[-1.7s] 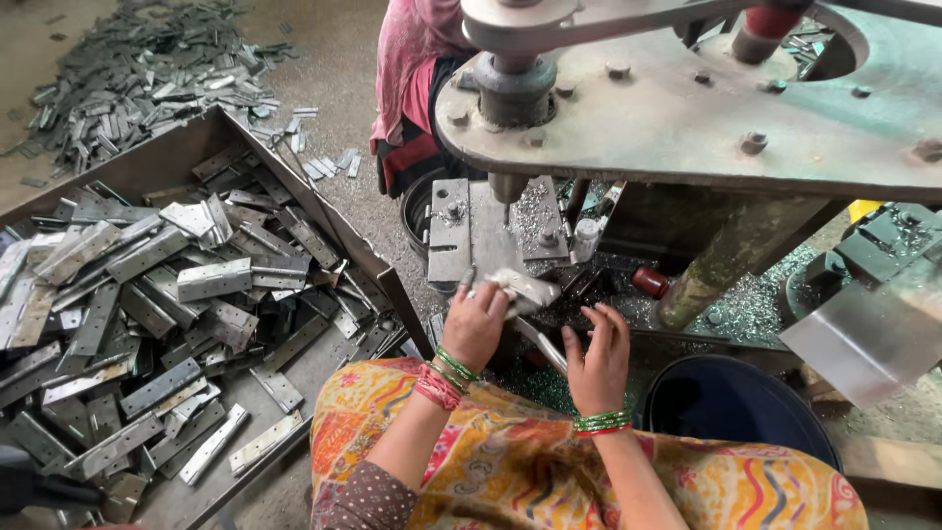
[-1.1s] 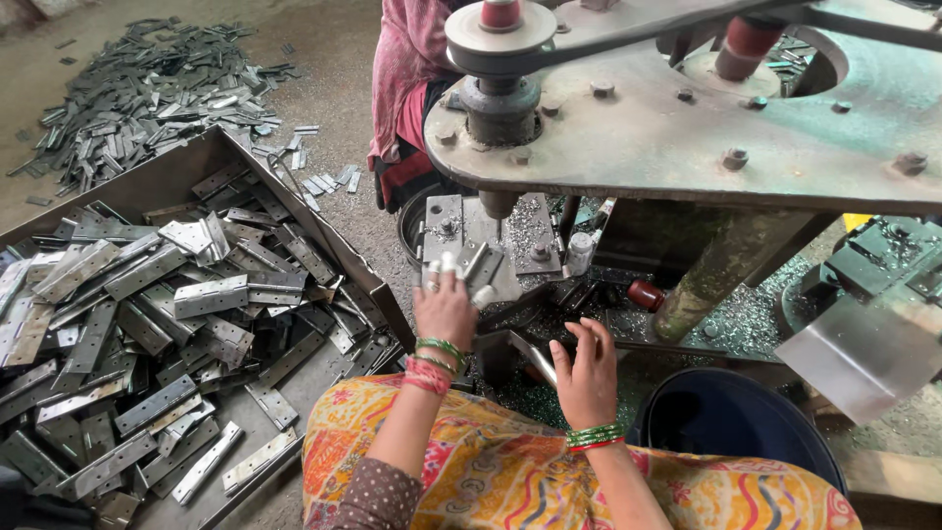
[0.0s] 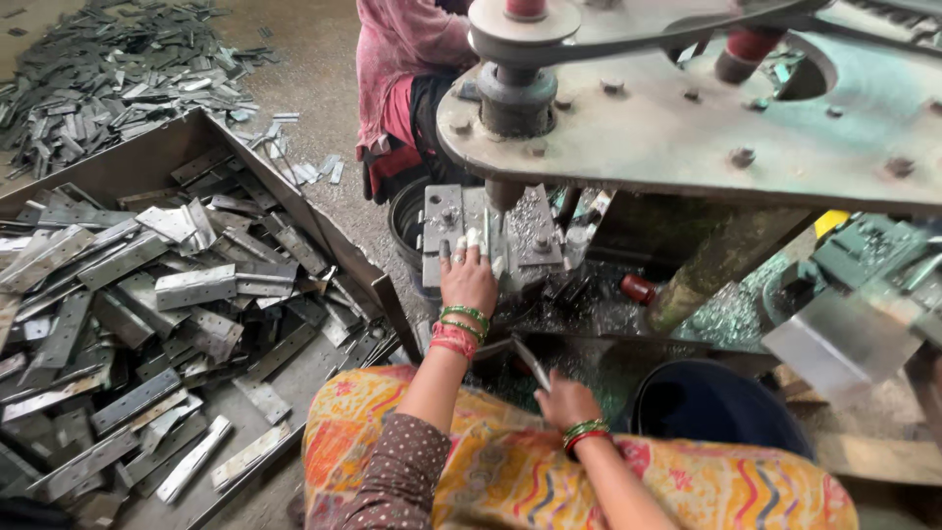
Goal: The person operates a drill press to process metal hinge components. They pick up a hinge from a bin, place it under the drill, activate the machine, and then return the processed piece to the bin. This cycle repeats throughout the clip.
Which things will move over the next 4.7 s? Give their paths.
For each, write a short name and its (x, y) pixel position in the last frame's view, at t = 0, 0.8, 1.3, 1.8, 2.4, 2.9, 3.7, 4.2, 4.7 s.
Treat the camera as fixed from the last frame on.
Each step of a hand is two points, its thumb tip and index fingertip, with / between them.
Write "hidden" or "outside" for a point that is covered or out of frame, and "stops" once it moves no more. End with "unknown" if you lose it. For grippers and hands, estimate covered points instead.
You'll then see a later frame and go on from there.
steel hinge: (484, 238) (489, 216) (490, 206) (488, 197) stops
steel hinge: (194, 458) (194, 458) (194, 458) (194, 458) (194, 458) (194, 458) (207, 440) (244, 390) (483, 256)
steel hinge: (252, 455) (252, 455) (252, 455) (237, 433) (258, 428) (272, 389) (307, 377) stops
bent metal drill press lever: (530, 362) (533, 344) (545, 367) (537, 350) (537, 350) (537, 350) (537, 350) (536, 347) (533, 336)
left hand: (489, 263)/(482, 251) (493, 259)/(488, 252) (491, 261)/(487, 262) (254, 418)/(254, 406) (244, 447)/(251, 423) (260, 399)/(250, 374) (220, 459)/(199, 436) (236, 422)/(230, 404) (488, 294)/(481, 275)
right hand: (535, 384)/(551, 382) (536, 375)/(556, 364) (542, 385)/(562, 382) (561, 340)/(569, 337) (573, 338)/(581, 338) (573, 338)/(579, 340) (572, 339)/(578, 340) (557, 344)/(565, 337) (548, 347)/(558, 339)

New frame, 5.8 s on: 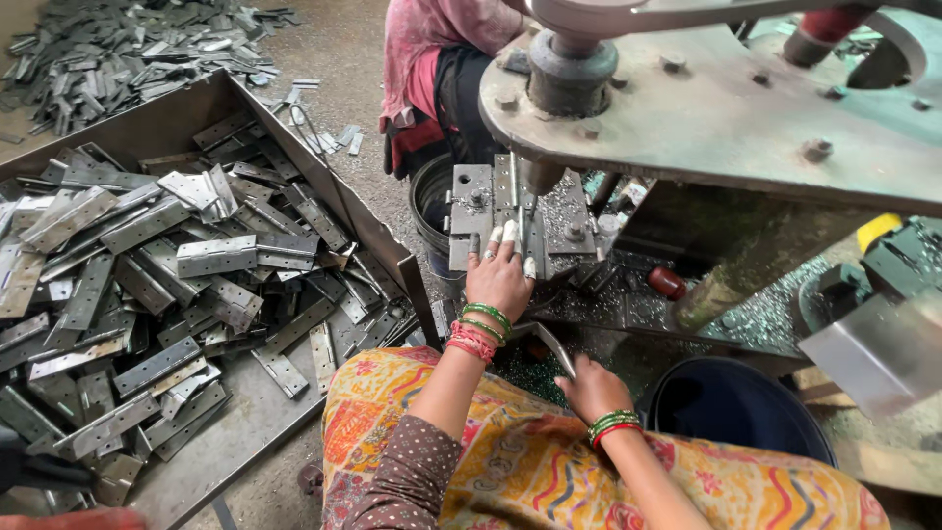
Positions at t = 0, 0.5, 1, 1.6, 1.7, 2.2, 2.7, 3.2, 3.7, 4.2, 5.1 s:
steel hinge: (518, 238) (517, 242) (516, 245) (515, 230) (514, 221) (517, 223) (518, 219) (517, 212) (516, 207) (516, 193) (543, 249)
left hand: (526, 269)/(515, 261) (527, 281)/(517, 269) (529, 284)/(518, 270) (515, 258)/(509, 254) (512, 252)/(508, 247) (516, 261)/(509, 251) (517, 255)/(512, 253) (516, 256)/(513, 253) (518, 252)/(513, 246) (509, 235)/(507, 231) (511, 253)/(498, 252)
right hand: (558, 378)/(581, 372) (556, 377)/(575, 375) (555, 366)/(575, 354) (556, 367)/(577, 362) (559, 380)/(577, 379) (553, 371)/(573, 365) (555, 361)/(577, 353) (554, 379)/(576, 370) (553, 382)/(570, 374) (558, 384)/(574, 378) (590, 325)/(616, 306)

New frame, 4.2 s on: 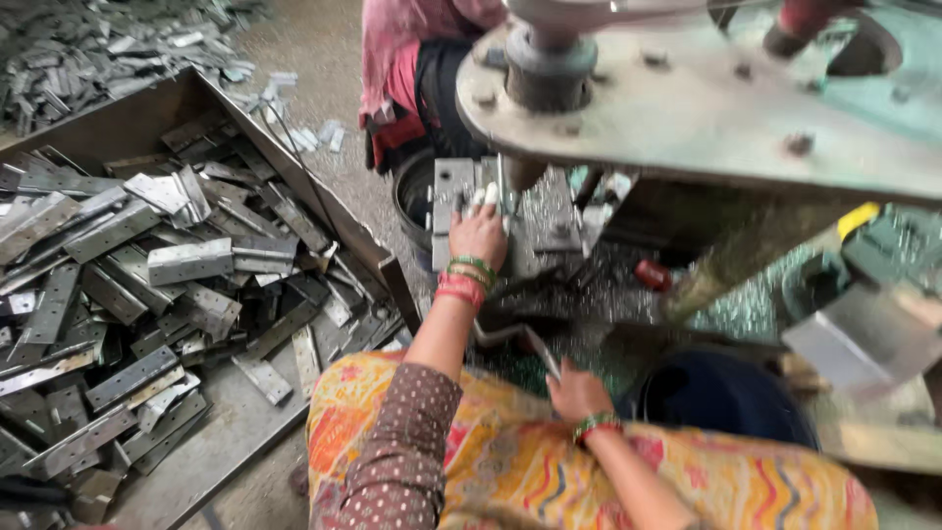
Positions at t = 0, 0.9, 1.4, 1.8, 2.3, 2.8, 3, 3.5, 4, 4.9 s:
steel hinge: (499, 188) (512, 242) (492, 254) (490, 249) (476, 241) (494, 234) (494, 230) (494, 216) (491, 199) (501, 186)
left hand: (495, 231)/(493, 227) (496, 248)/(484, 248) (471, 264)/(468, 240) (469, 256)/(462, 245) (487, 271)/(470, 259) (499, 259)/(486, 241) (492, 271)/(486, 254) (495, 252)/(490, 248) (494, 244)/(489, 239) (481, 269)/(478, 256)
right hand: (549, 378)/(565, 371) (578, 317)/(602, 298) (570, 318)/(588, 303) (572, 319)/(590, 304) (569, 320)/(585, 307) (534, 379)/(555, 361) (534, 377)/(556, 358) (543, 369)/(561, 364) (534, 377)/(553, 375) (553, 351)/(563, 349)

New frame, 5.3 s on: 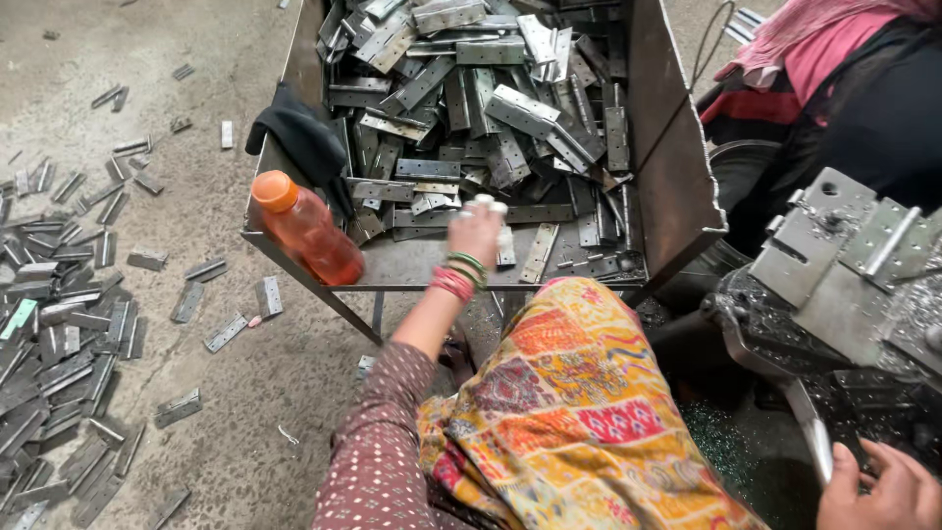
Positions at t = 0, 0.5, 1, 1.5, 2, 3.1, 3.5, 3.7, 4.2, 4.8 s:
steel hinge: (424, 222) (424, 222) (445, 224) (489, 232) (814, 282) (863, 314) (867, 304) (866, 298) (879, 283) (896, 258)
steel hinge: (428, 169) (420, 185) (426, 226) stops
folded steel hinge: (378, 190) (373, 202) (367, 216) (399, 240) stops
bent metal drill press lever: (811, 427) (811, 427) (811, 427) (824, 447) (832, 445) (785, 440) (773, 453) (789, 445) stops
left hand: (492, 241)/(495, 215) (411, 201)/(416, 185) (441, 258)/(436, 224) (472, 253)/(472, 237) (761, 309)/(771, 294) (811, 347)/(815, 328) (818, 337)/(817, 322) (822, 331)/(820, 318) (830, 329)/(824, 319) (838, 301)/(833, 295)
right hand: (845, 464)/(861, 469) (847, 470)/(880, 475) (832, 473)/(862, 476) (813, 465)/(844, 464) (811, 462)/(836, 461) (752, 463)/(782, 474) (745, 476)/(774, 479) (753, 471)/(786, 481) (748, 467)/(775, 477) (755, 460)/(780, 475)

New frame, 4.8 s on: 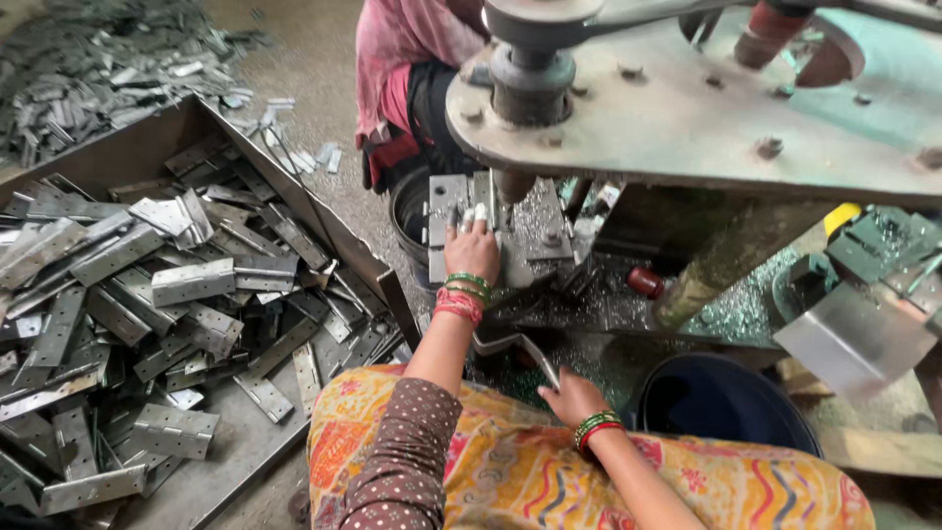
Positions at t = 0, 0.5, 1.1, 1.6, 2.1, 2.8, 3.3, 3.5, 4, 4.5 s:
steel hinge: (490, 202) (520, 292) (477, 251) (497, 256) (497, 255) (495, 233) (497, 238) (494, 234) (493, 215) (493, 209)
bent metal drill press lever: (539, 361) (554, 349) (554, 349) (539, 360) (537, 343) (540, 357) (541, 341) (536, 360) (537, 360) (541, 343)
left hand: (491, 246)/(489, 243) (505, 319)/(506, 300) (474, 276)/(466, 253) (506, 290)/(492, 271) (502, 287)/(490, 267) (498, 270)/(489, 253) (499, 273)/(490, 258) (497, 271)/(488, 258) (499, 252)/(494, 247) (494, 248)/(492, 245)
right hand: (540, 381)/(562, 375) (560, 336)/(579, 322) (558, 339)/(576, 323) (534, 379)/(561, 353) (540, 374)/(559, 362) (546, 386)/(560, 379) (545, 372)/(565, 364) (543, 386)/(560, 382) (542, 390)/(560, 382) (543, 373)/(566, 365)

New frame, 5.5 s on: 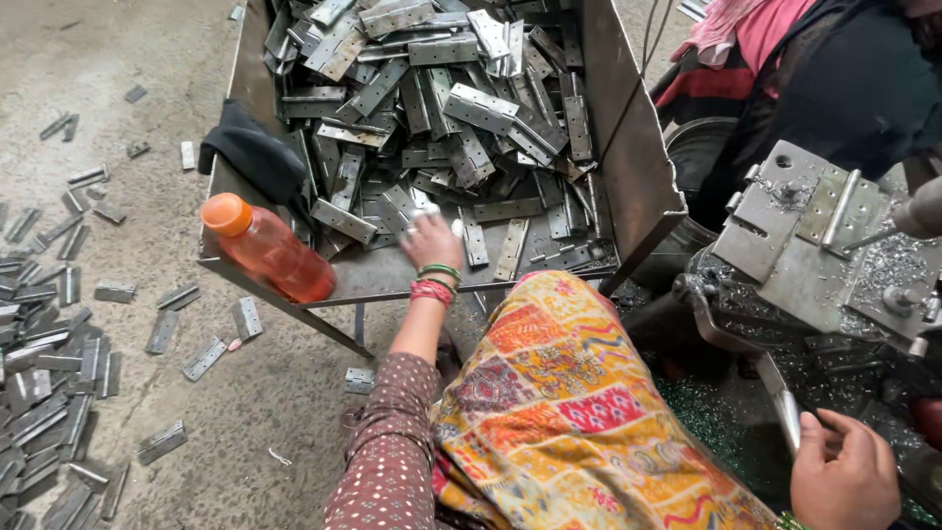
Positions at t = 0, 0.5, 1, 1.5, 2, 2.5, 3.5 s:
steel hinge: (411, 211) (419, 211) (784, 315) (913, 339) (883, 250) (860, 250) (887, 283)
bent metal drill press lever: (782, 400) (782, 396) (790, 403) (786, 405) (740, 408) (773, 391) (753, 403)
left hand: (453, 225)/(436, 210) (413, 227)/(393, 208) (671, 293)/(686, 267) (799, 349)/(795, 312) (757, 279)/(763, 258) (773, 246)/(777, 220) (788, 300)/(790, 283)
right hand: (809, 424)/(820, 433) (804, 421)/(813, 426) (792, 429)/(808, 431) (789, 431)/(807, 429) (723, 435)/(758, 435) (758, 423)/(794, 431) (742, 433)/(769, 446)

